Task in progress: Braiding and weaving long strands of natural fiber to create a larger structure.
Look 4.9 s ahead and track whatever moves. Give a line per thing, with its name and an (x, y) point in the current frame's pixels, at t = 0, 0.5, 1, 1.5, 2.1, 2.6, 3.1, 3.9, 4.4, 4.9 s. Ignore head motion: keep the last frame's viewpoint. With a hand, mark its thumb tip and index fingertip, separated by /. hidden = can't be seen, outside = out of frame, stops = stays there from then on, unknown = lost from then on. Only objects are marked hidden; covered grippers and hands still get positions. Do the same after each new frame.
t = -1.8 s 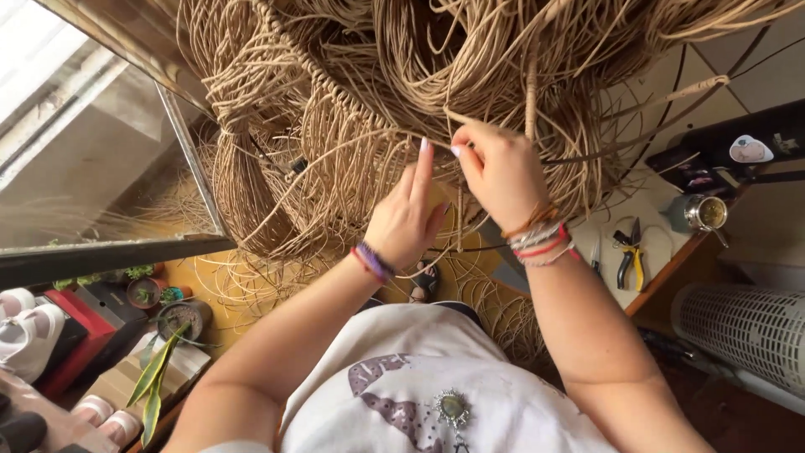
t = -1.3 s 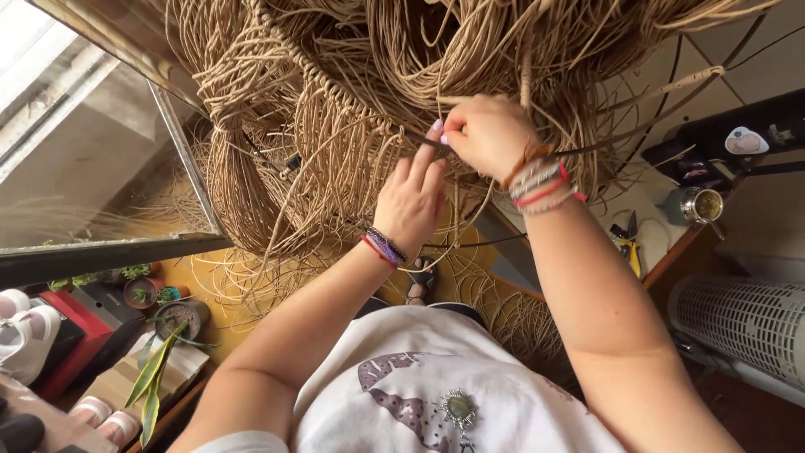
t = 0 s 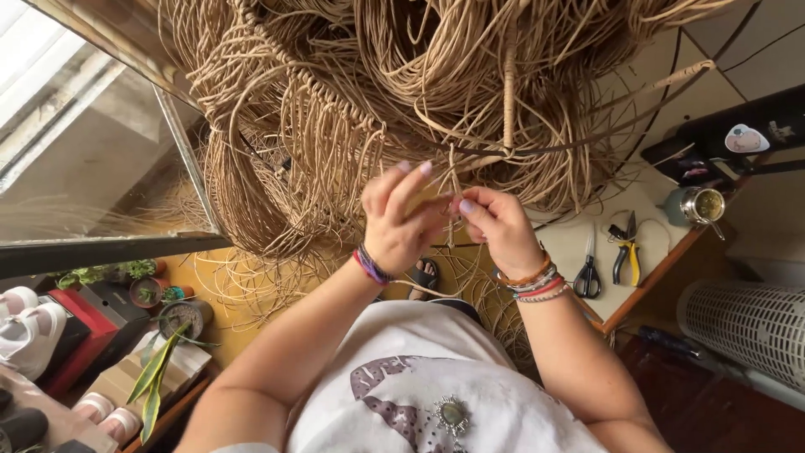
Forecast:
long tan fiber strand: (455, 191) (450, 212) (460, 190) (463, 194) (458, 199) (456, 196) (452, 189) (447, 194) (445, 188) (443, 195)
left hand: (453, 212)/(448, 200) (417, 262)/(411, 257) (456, 213)/(452, 205) (438, 219)/(433, 222) (441, 243)/(432, 237) (437, 234)/(426, 240) (457, 218)/(455, 190) (418, 251)/(413, 259) (444, 214)/(444, 229) (409, 256)/(402, 267)
right hand: (462, 201)/(451, 203) (459, 204)/(445, 209) (466, 198)/(459, 205) (475, 197)/(462, 203) (466, 198)/(454, 209) (466, 194)/(449, 203) (464, 194)/(450, 204) (456, 193)/(446, 201) (451, 189)/(441, 199) (448, 193)/(440, 199)

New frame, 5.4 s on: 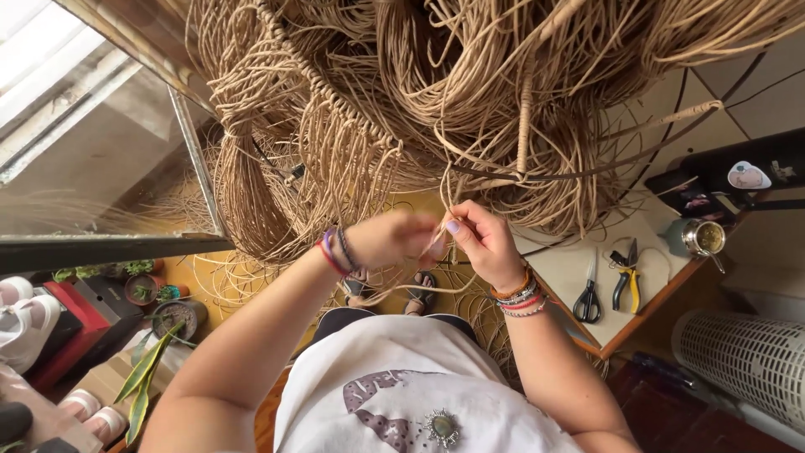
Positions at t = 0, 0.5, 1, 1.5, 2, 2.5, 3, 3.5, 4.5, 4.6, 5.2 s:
long tan fiber strand: (447, 216) (424, 188) (424, 178) (427, 185) (422, 197) (424, 193) (431, 173) (429, 174) hidden hidden hidden
left hand: (429, 249)/(428, 255) (407, 226)/(424, 191) (368, 74)/(367, 125) (358, 50)/(363, 94) (342, 129)/(371, 170) (388, 205)/(407, 190) (419, 179)/(433, 184) (434, 184)/(426, 183) (337, 262)/(311, 271) (363, 296)/(322, 294) outside
right hand: (452, 221)/(444, 226) (429, 215)/(416, 211) (437, 200)/(424, 198) (433, 214)/(417, 220) (427, 218)/(406, 221) (412, 216)/(406, 243) (446, 167)/(441, 159) (437, 172)/(441, 163) (458, 288)/(457, 267) (471, 325)/(474, 302) outside

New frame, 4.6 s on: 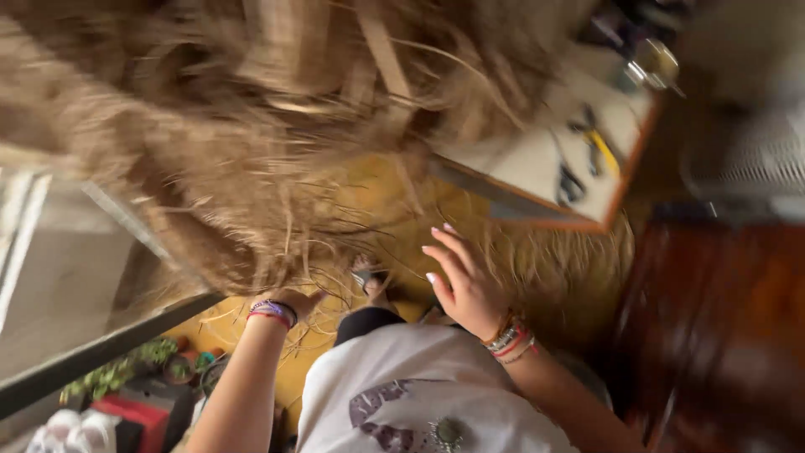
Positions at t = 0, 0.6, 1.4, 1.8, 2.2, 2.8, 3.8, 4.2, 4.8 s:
long tan fiber strand: hidden hidden hidden (536, 276) (577, 286) (694, 340) (786, 402) (775, 414) (758, 333)
left hand: (334, 292)/(301, 307) (601, 371)/(611, 352) (554, 284)/(561, 284) (551, 273)/(551, 274) (590, 284)/(573, 290) (733, 329)/(699, 339) (719, 426)/(743, 417) (732, 418)/(722, 416) (775, 346)/(776, 364)
right hand: (433, 274)/(425, 251) (635, 373)/(660, 350) (540, 290)/(555, 286) (527, 272)/(536, 277) (580, 285)/(585, 284) (653, 360)/(661, 345) (758, 417)/(736, 414) outside (671, 408)/(661, 401)

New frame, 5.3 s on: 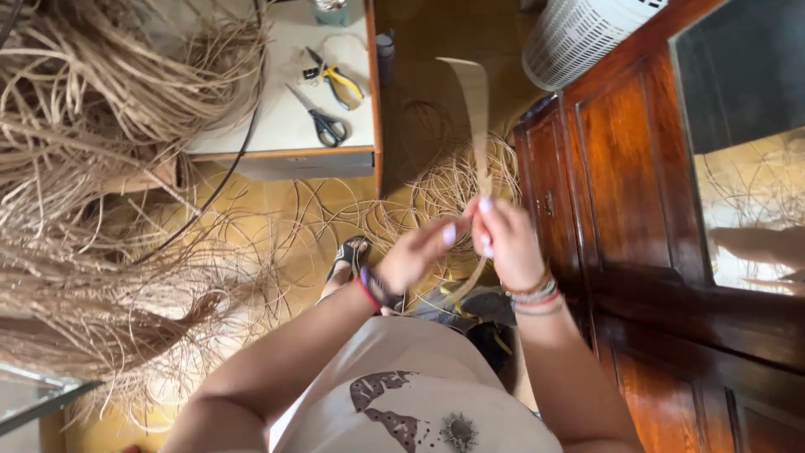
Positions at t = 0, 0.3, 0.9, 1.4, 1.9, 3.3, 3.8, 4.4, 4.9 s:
long tan fiber strand: (484, 201) (463, 218) (454, 223) (454, 243) (459, 259) (447, 235) (450, 221) (392, 241) (286, 256)
left hand: (457, 229)/(471, 220) (478, 226)/(485, 217) (459, 197)/(470, 214) (460, 227)/(484, 225) (455, 235)/(480, 233) (418, 206)/(416, 172) (349, 234)/(348, 238) (307, 291)/(307, 288) (217, 323)/(226, 322)
right hand: (490, 198)/(471, 215) (468, 240)/(452, 260) (463, 241)/(443, 255) (455, 250)/(437, 277) (457, 265)/(437, 276) (473, 259)/(465, 260) (519, 247)/(514, 246) (469, 247)/(461, 240) (364, 243)/(355, 241)

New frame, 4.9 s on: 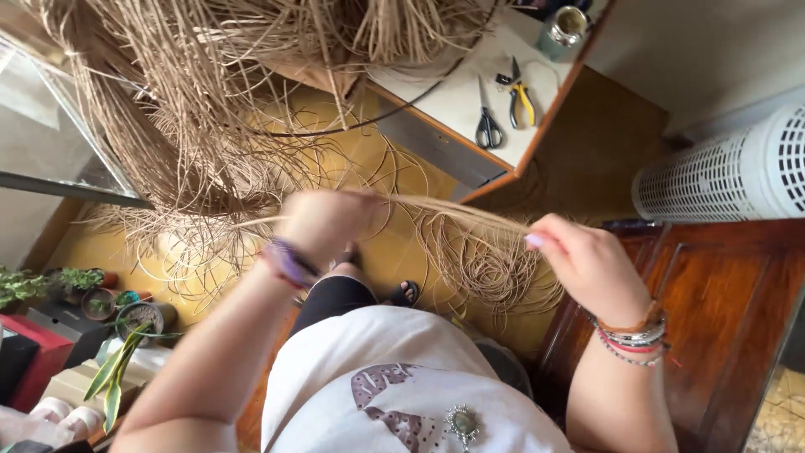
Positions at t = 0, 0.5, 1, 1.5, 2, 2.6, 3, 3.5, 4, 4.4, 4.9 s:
long tan fiber strand: (455, 210) (348, 134) (268, 91) (249, 80) (268, 66) (258, 38) (261, 41) outside outside outside outside
left hand: (357, 225)/(359, 229) (279, 168)/(268, 179) (203, 116)/(219, 120) (197, 92)/(213, 99) (219, 55)/(235, 64) (187, 37)/(205, 46) (206, 54)/(219, 59) outside outside (287, 37)/(289, 39) outside
right hand: (534, 242)/(524, 236) (430, 162)/(425, 158) (333, 93)/(333, 97) (300, 72)/(306, 81) (318, 64)/(320, 84) (318, 29)/(328, 49) (311, 9)/(314, 26) outside outside outside outside

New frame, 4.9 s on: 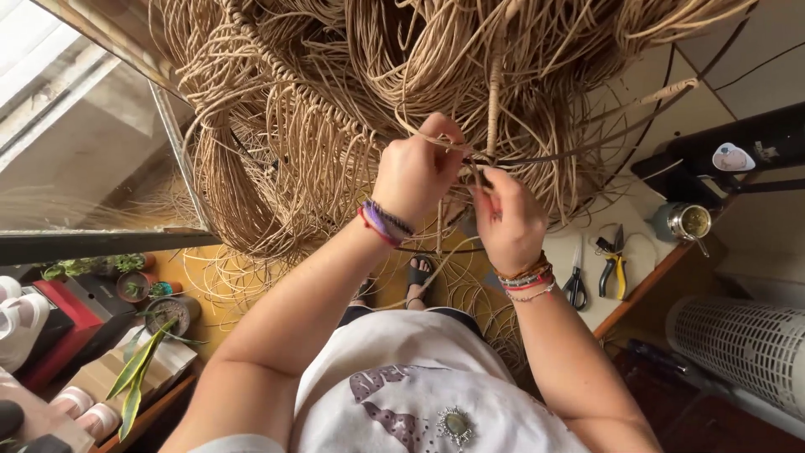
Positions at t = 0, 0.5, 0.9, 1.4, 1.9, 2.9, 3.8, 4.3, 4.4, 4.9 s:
long tan fiber strand: (463, 151) (457, 187) (445, 218) (446, 212) (440, 199) stops
left hand: (454, 153)/(458, 142) (453, 212)/(454, 206) (422, 228)/(411, 261) (426, 252)/(411, 261) (442, 246)/(445, 239) (447, 229)/(446, 247) (404, 271)/(399, 275) (438, 226)/(436, 239) (409, 262)/(402, 270) (435, 234)/(434, 245)
right hand: (475, 185)/(475, 184) (462, 208)/(452, 207) (452, 209)/(444, 209) (462, 204)/(452, 204) (452, 204)/(443, 204) (450, 200)/(447, 199) stops

